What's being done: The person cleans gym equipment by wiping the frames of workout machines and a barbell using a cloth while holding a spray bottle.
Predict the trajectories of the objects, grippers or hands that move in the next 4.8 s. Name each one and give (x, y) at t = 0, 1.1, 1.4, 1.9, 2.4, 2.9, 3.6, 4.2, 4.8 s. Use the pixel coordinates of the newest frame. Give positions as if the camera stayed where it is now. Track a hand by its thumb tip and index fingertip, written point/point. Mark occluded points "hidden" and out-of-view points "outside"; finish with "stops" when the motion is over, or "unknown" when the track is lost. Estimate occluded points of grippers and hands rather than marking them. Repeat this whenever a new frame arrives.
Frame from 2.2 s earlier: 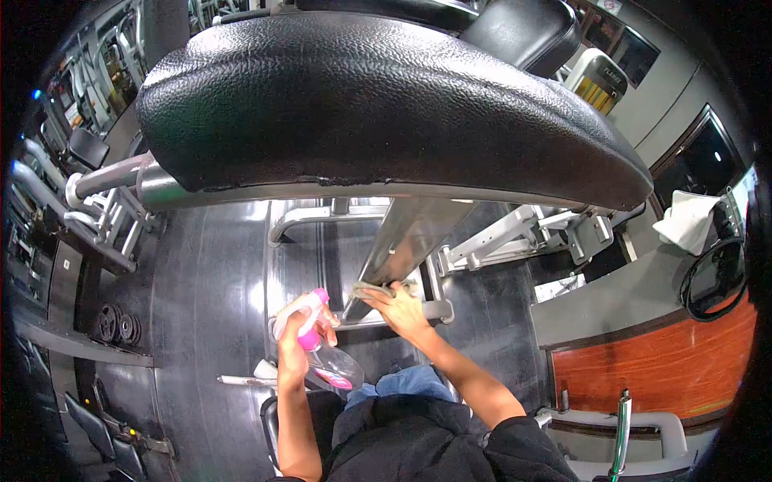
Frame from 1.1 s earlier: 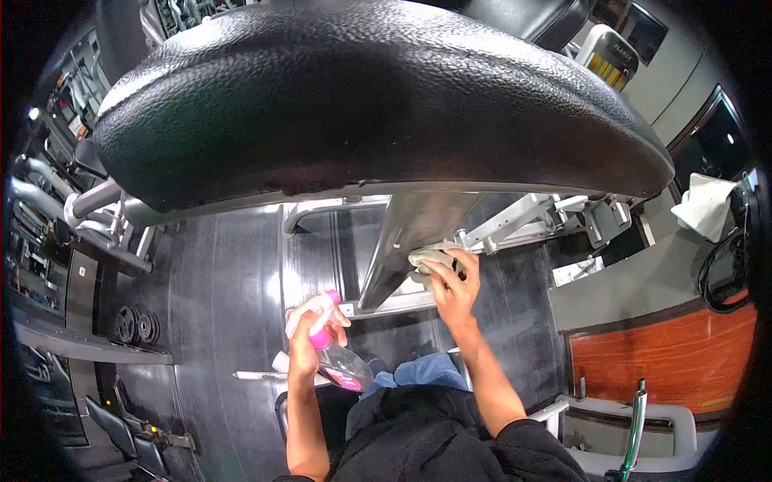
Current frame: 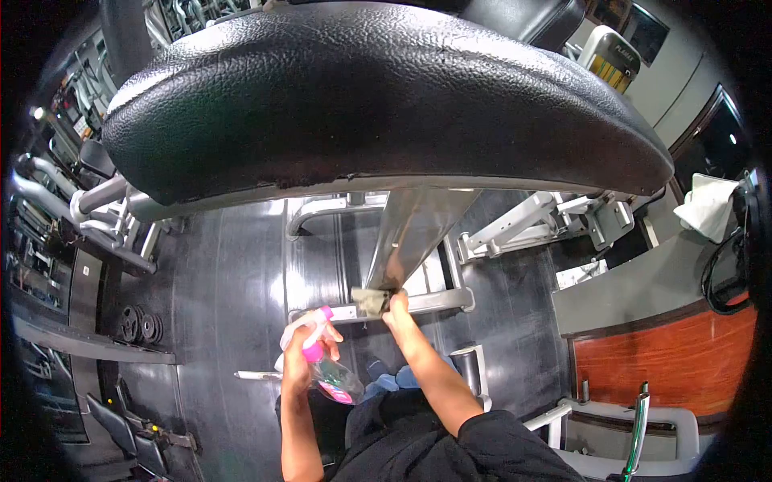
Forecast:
clear spray bottle with pink nozzle: (326, 365) (421, 346) (504, 335) (596, 360) (648, 343) (653, 318) (659, 298) (661, 317) (650, 374)
beige cleaning cloth: (372, 300) (486, 296) (561, 346) (622, 408) (665, 391) (650, 387) (649, 384) (648, 375) (627, 410)
left hand: (305, 318)/(330, 321) (433, 297)/(444, 304) (528, 300)/(525, 314) (620, 345)/(609, 356) (663, 345)/(656, 353) (666, 322)/(660, 331) (672, 305)/(663, 312) (668, 326)/(662, 332) (656, 390)/(650, 387)
right hand: (391, 281)/(382, 281) (505, 274)/(500, 260) (577, 335)/(576, 320) (630, 399)/(638, 394) (675, 385)/(680, 382) (658, 380)/(659, 378) (657, 381)/(659, 381) (656, 379)/(657, 380) (637, 418)/(624, 420)

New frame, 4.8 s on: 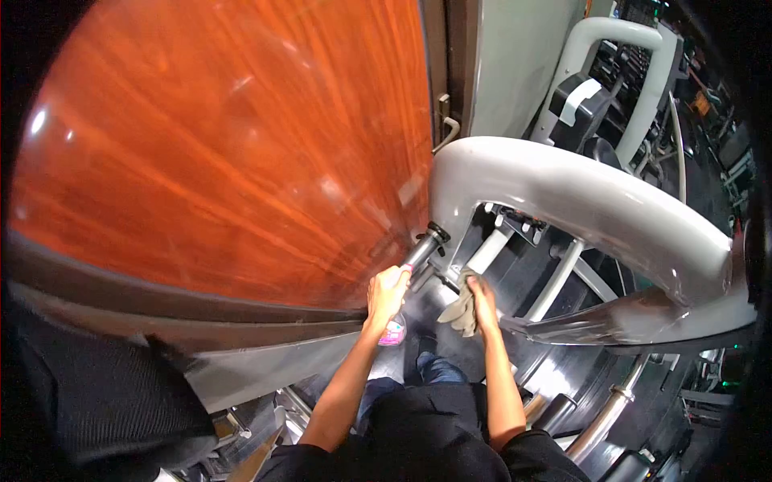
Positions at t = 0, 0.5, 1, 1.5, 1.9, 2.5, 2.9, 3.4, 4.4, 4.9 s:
clear spray bottle with pink nozzle: (392, 323) (383, 313) (358, 335) (351, 341) (353, 343) (344, 350) (345, 353) (344, 362) (354, 344) (358, 338)
beige cleaning cloth: (462, 304) (442, 258) (413, 269) (418, 235) (411, 272) (410, 292) (383, 306) (422, 265) (464, 225) (467, 232)
left hand: (408, 265)/(407, 281) (395, 264)/(397, 278) (354, 292)/(366, 296) (349, 302)/(361, 303) (353, 301)/(364, 306) (348, 308)/(357, 318) (346, 311)/(355, 322) (341, 320)/(352, 325) (359, 303)/(369, 307) (364, 297)/(372, 301)
right hand: (471, 273)/(472, 272) (441, 260)/(445, 242) (414, 263)/(410, 254) (415, 236)/(420, 237) (413, 271)/(407, 258) (428, 268)/(433, 267) (389, 290)/(385, 287) (393, 266)/(393, 265) (462, 238)/(454, 214) (468, 242)/(460, 220)

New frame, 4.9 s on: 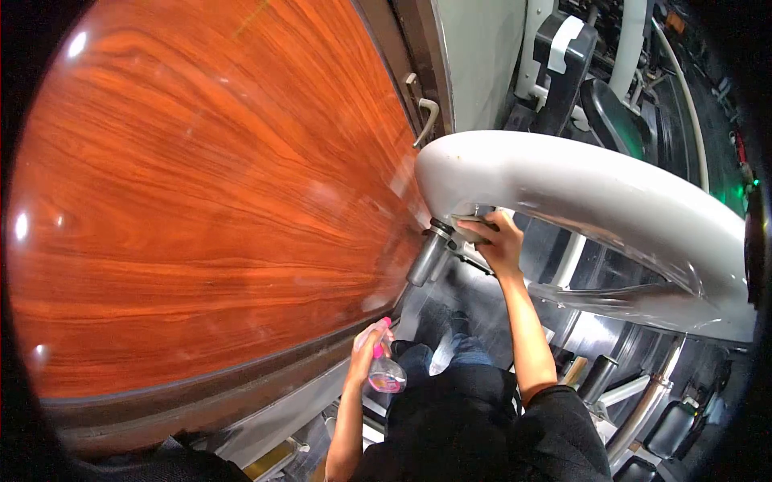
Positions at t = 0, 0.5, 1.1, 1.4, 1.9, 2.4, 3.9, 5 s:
clear spray bottle with pink nozzle: (382, 365) (394, 343) (390, 334) (378, 332) (371, 344) (370, 339) (411, 335) (386, 333)
beige cleaning cloth: (474, 229) (461, 237) (439, 244) (435, 216) (425, 210) (424, 204) (471, 229) (459, 220)
left hand: (379, 323)/(389, 322) (388, 302)/(399, 304) (381, 292)/(396, 293) (373, 290)/(386, 289) (369, 303)/(382, 302) (366, 298)/(381, 293) (392, 290)/(409, 289) (370, 286)/(392, 285)
right hand: (478, 238)/(464, 219) (459, 238)/(457, 227) (442, 242)/(442, 222) (394, 250)/(388, 234) (413, 233)/(411, 219) (419, 225)/(422, 217) (464, 241)/(442, 227) (447, 242)/(429, 229)

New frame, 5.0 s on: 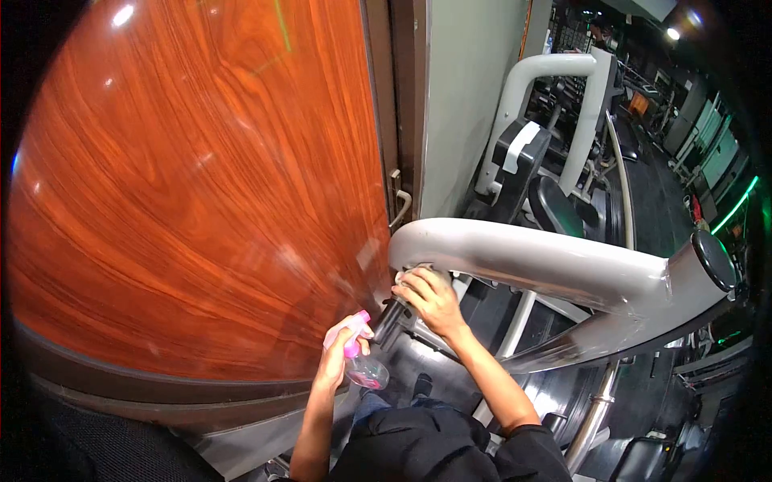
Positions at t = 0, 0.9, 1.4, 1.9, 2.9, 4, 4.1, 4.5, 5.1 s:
clear spray bottle with pink nozzle: (359, 360) (344, 356) (349, 355) (361, 348) (379, 343) (393, 349) (396, 347) (410, 345) (414, 341)
beige cleaning cloth: (420, 281) (445, 214) (437, 211) (420, 224) (512, 290) (457, 313) (500, 331) (526, 304) (548, 311)
left hand: (351, 321)/(367, 324) (329, 318)/(348, 315) (335, 317)/(353, 317) (348, 308)/(367, 307) (365, 297)/(383, 304) (384, 305)/(400, 309) (388, 304)/(402, 306) (406, 302)/(420, 311) (410, 298)/(425, 308)
right hand: (409, 297)/(397, 285) (408, 247)/(408, 232) (411, 238)/(408, 220) (405, 256)/(400, 245) (488, 287)/(483, 295) (458, 322)/(469, 304) (494, 340)/(508, 331) (511, 303)/(534, 303) (534, 307)/(550, 297)

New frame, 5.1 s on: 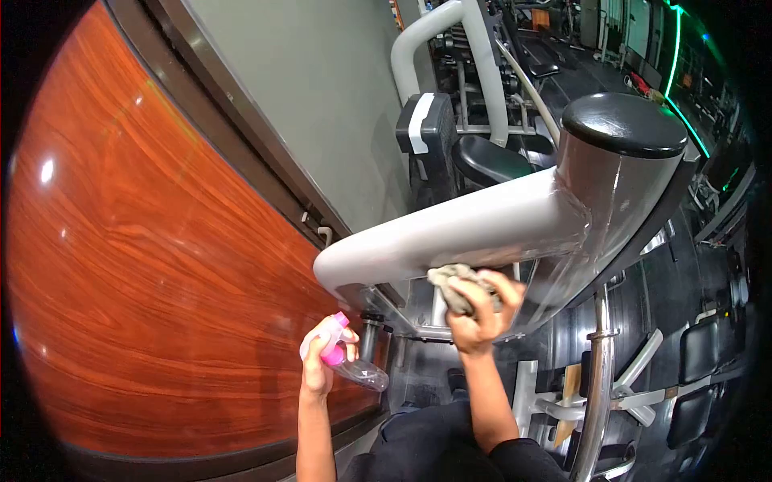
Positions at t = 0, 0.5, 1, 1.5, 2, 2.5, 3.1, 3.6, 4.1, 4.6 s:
clear spray bottle with pink nozzle: (347, 364) (337, 368) (337, 374) (334, 378) (329, 362) (350, 330) (387, 307) (409, 302) (405, 310) (505, 259)
beige cleaning cloth: (461, 287) (403, 281) (390, 230) (386, 234) (475, 228) (496, 274) (549, 274) (540, 256) (533, 221) (696, 239)
left hand: (323, 330)/(348, 330) (310, 339)/(339, 334) (309, 347)/(337, 340) (304, 353)/(336, 345) (304, 340)/(340, 326) (368, 305)/(370, 302) (385, 284)/(394, 272) (409, 273)/(417, 246) (398, 268)/(416, 254) (573, 131)/(579, 140)
right hand: (448, 288)/(449, 274) (410, 293)/(386, 277) (357, 262)/(352, 255) (369, 241)/(370, 226) (482, 241)/(470, 213) (506, 279)/(493, 255) (538, 277)/(539, 270) (529, 262)/(527, 248) (525, 236)/(516, 211) (683, 214)/(703, 180)

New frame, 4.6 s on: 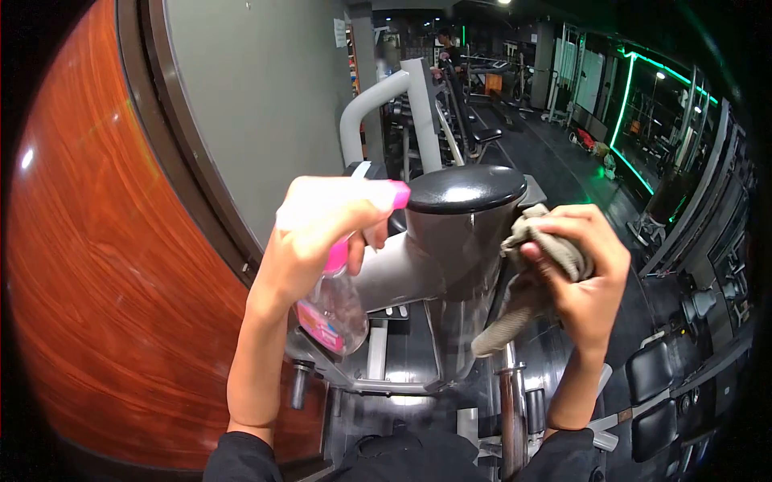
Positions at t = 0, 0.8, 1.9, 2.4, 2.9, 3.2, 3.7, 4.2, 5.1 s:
clear spray bottle with pink nozzle: (334, 283) (355, 305) (364, 321) (399, 334) (409, 337) (408, 337) (389, 338) (397, 343) (411, 352)
beige cleaning cloth: (537, 265) (530, 197) (463, 276) (514, 287) (524, 252) (523, 294) (493, 313) (479, 313) (511, 276)
left hand: (376, 204)/(397, 207) (361, 255)/(380, 272) (352, 296)/(371, 295) (417, 322)/(415, 321) (425, 323)/(423, 320) (431, 314)/(421, 322) (409, 322)/(402, 322) unknown
right hand: (522, 247)/(537, 216) (512, 162)/(515, 151) (447, 287)/(441, 274) (505, 290)/(505, 266) (523, 257)/(531, 233) (510, 301)/(516, 283) (461, 324)/(451, 311) (450, 327)/(436, 315) (505, 274)/(505, 259)

